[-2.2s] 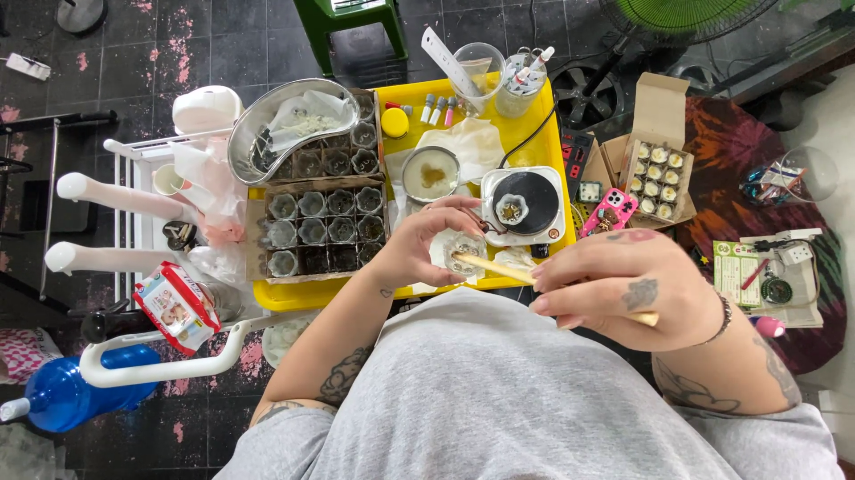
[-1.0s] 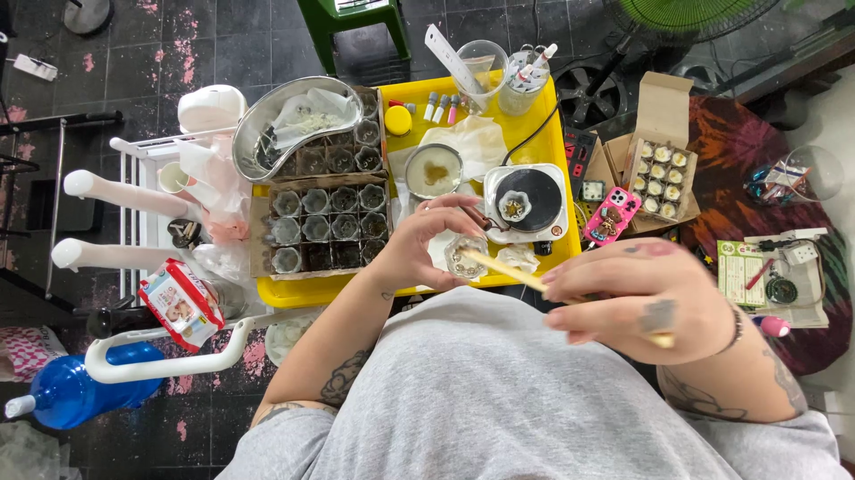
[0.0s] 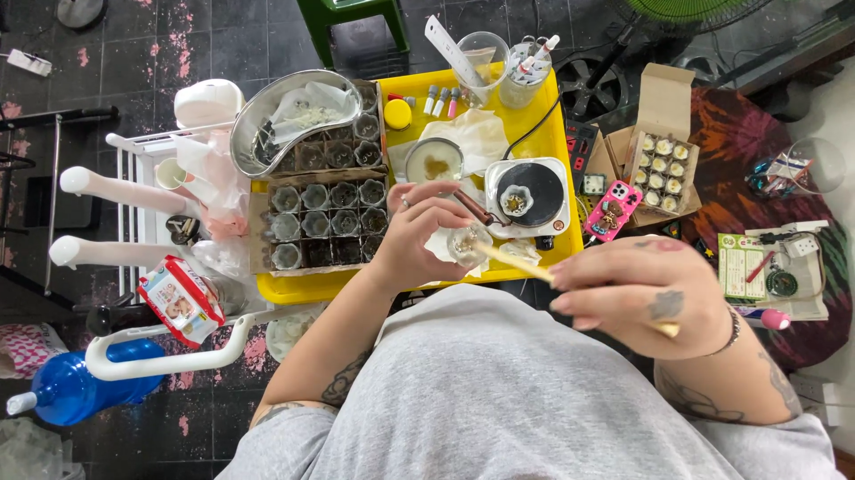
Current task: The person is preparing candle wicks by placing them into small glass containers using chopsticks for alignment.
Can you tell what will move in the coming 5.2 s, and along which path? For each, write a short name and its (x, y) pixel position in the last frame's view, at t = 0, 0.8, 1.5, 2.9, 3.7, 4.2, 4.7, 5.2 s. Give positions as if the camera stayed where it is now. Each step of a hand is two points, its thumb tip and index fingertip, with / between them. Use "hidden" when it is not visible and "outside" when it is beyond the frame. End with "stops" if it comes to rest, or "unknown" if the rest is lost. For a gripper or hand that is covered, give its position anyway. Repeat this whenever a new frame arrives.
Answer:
wooden chopsticks: (569, 284) (565, 269) (566, 262) (567, 252) (516, 182) (509, 170) (521, 167) (517, 178)
small faceted glass container: (461, 244) (448, 227) (446, 222) (446, 216) (436, 177) hidden hidden hidden
left hand: (472, 259)/(462, 228) (464, 236)/(439, 221) (462, 230)/(436, 218) (470, 221)/(432, 216) (445, 197)/(435, 170) (425, 172)/(429, 149) (446, 136)/(450, 132) (430, 154)/(435, 138)
right hand: (567, 317)/(567, 301) (588, 286)/(582, 280) (593, 276)/(589, 271) (600, 262)/(592, 258) (536, 182)/(529, 178) (526, 165)/(516, 155) (547, 156)/(536, 145) (544, 173)/(537, 157)

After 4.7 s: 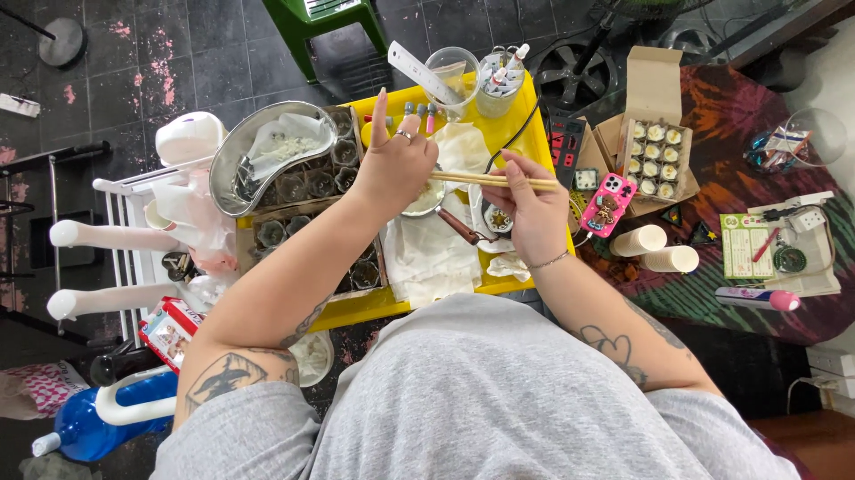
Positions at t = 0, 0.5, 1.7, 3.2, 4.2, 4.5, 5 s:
wooden chopsticks: (492, 180) (486, 193) (484, 190) (464, 201) (466, 207) (460, 207) (467, 208)
small faceted glass container: hidden hidden hidden hidden (298, 230) (309, 273) (321, 282)
left hand: (415, 155)/(419, 150) (400, 175)/(402, 159) (404, 165)/(403, 169) (399, 163)/(399, 165) (327, 235)/(302, 215) (332, 280)/(308, 263) (346, 285)/(320, 273)
right hand: (515, 167)/(504, 156) (511, 186)/(503, 171) (502, 184)/(494, 172) (477, 205)/(463, 190) (482, 204)/(475, 194) (476, 203)/(468, 195) (486, 203)/(479, 195)

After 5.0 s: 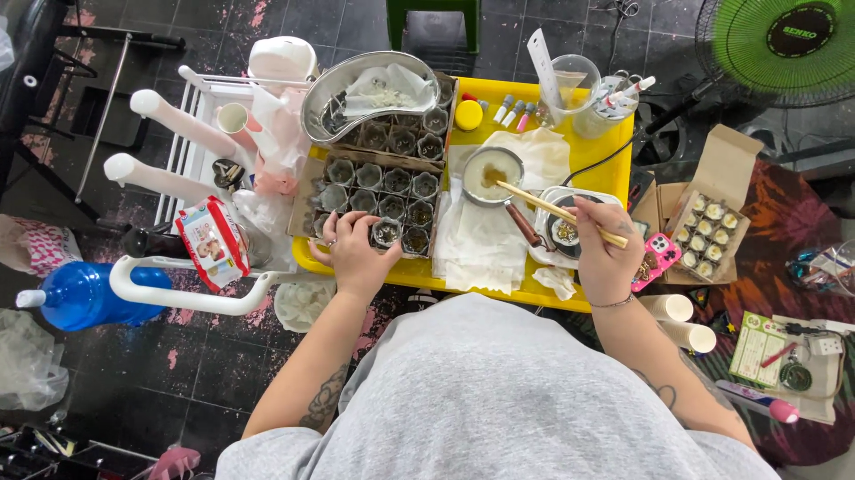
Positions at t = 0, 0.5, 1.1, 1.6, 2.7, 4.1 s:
wooden chopsticks: (560, 212) (571, 212) (697, 246) (689, 262) (530, 262) (552, 285)
small faceted glass container: (565, 232) (565, 232) (565, 232) (563, 225) (475, 260) (482, 260)
left hand: (398, 245)/(379, 225) (396, 247)/(365, 220) (533, 248)/(520, 214) (565, 248)/(551, 215) (479, 275)/(479, 246) (485, 260)/(492, 245)
right hand: (581, 213)/(577, 203) (596, 214)/(592, 202) (753, 245)/(755, 227) (730, 261)/(734, 244) (528, 270)/(517, 253) (572, 295)/(569, 285)

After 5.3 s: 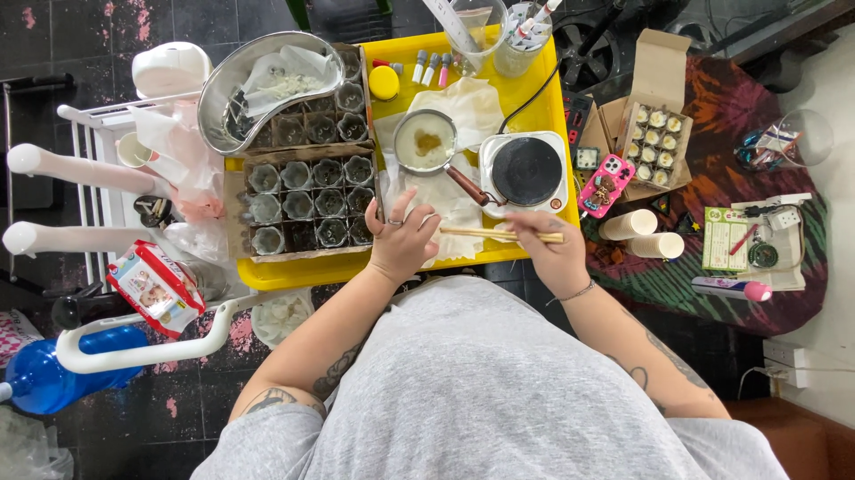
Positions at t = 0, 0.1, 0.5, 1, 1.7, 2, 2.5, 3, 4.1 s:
wooden chopsticks: (500, 235) (495, 233) (496, 239) (524, 225) (530, 254) (536, 259) (540, 252) (547, 256) (543, 238)
small faceted glass container: (427, 235) (428, 232) (427, 231) (436, 233) (427, 262) (424, 260) (426, 256) (430, 250) (420, 248)
left hand: (431, 236)/(433, 222) (432, 235)/(433, 222) (440, 235)/(428, 218) (450, 258)/(447, 223) (417, 289)/(441, 255) (414, 283)/(437, 249) (416, 279)/(439, 249) (421, 274)/(445, 238) (409, 268)/(428, 238)
right hand: (519, 231)/(509, 218) (510, 236)/(501, 220) (507, 242)/(495, 229) (535, 219)/(511, 212) (558, 266)/(539, 270) (563, 276)/(554, 276) (576, 261)/(563, 262) (572, 271)/(563, 268) (583, 240)/(580, 243)

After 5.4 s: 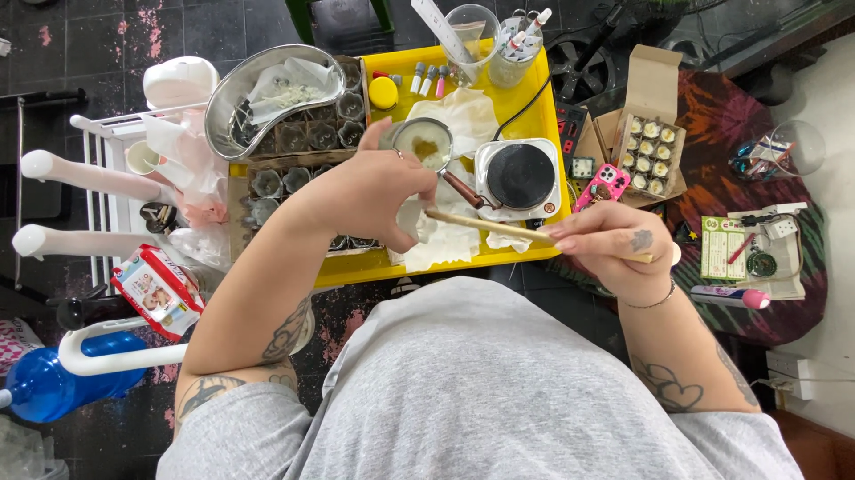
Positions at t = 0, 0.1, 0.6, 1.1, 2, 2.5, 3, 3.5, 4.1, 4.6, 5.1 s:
wooden chopsticks: (534, 236) (531, 240) (530, 239) (536, 241) (537, 233) (537, 232) (541, 245) (546, 247) (530, 251) (524, 258) (530, 242)
small faceted glass container: (412, 220) (411, 219) (411, 219) (414, 220) (419, 215) (434, 193) (430, 184) (433, 183) (449, 170) (445, 164) (442, 168)
left hand: (408, 246)/(420, 207) (405, 245)/(417, 203) (408, 246)/(418, 204) (411, 244)/(421, 204) (419, 241)/(426, 200) (439, 217)/(434, 183) (451, 201)/(425, 174) (458, 203)/(429, 174) (476, 183)/(434, 167) (475, 188)/(426, 170) (467, 185)/(422, 170)
right hand: (566, 245)/(564, 247) (561, 251)/(561, 251) (564, 248)/(562, 250) (567, 250)/(565, 251) (570, 234)/(563, 238) (559, 244)/(551, 244) (555, 271)/(547, 269) (558, 270)/(557, 269) (539, 275)/(527, 274) (533, 283)/(529, 282) (546, 266)/(539, 265)

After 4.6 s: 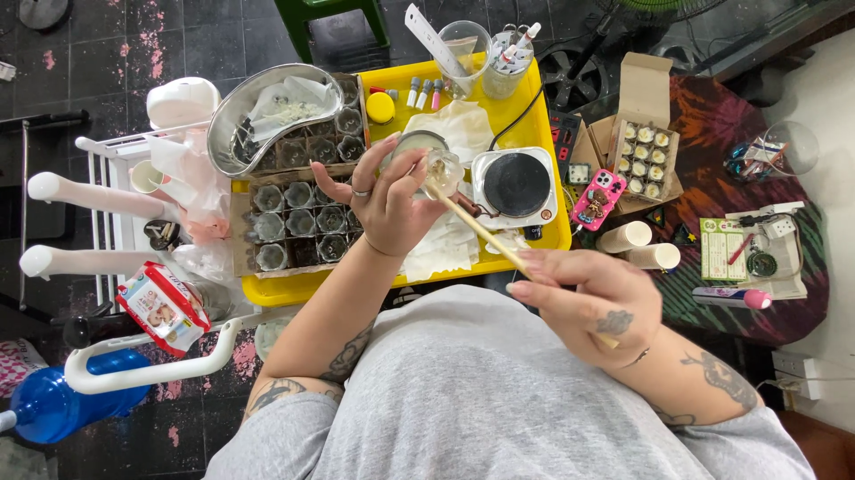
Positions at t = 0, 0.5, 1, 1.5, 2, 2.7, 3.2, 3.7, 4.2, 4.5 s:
wooden chopsticks: (518, 263) (523, 247) (516, 254) (510, 261) (527, 249) (586, 245) (552, 233) (554, 240) (561, 236) (567, 240)
small faceted glass container: (440, 173) (436, 177) (436, 177) (438, 175) (440, 180) (453, 250) (433, 277) (437, 276) (435, 268) (440, 264)
left hand: (469, 195)/(421, 180) (462, 193)/(417, 180) (461, 196)/(419, 180) (459, 194)/(419, 182) (465, 189)/(422, 180) (446, 273)/(466, 240) (417, 295)/(451, 286) (421, 293)/(455, 284) (421, 285)/(453, 272) (424, 283)/(454, 269)
right hand: (528, 286)/(524, 285) (541, 269)/(533, 268) (536, 271)/(519, 271) (520, 285)/(506, 285) (542, 267)/(530, 265) (627, 262)/(600, 258) (596, 230)/(579, 227) (595, 241)/(575, 239) (596, 233)/(581, 228) (599, 240)/(578, 231)

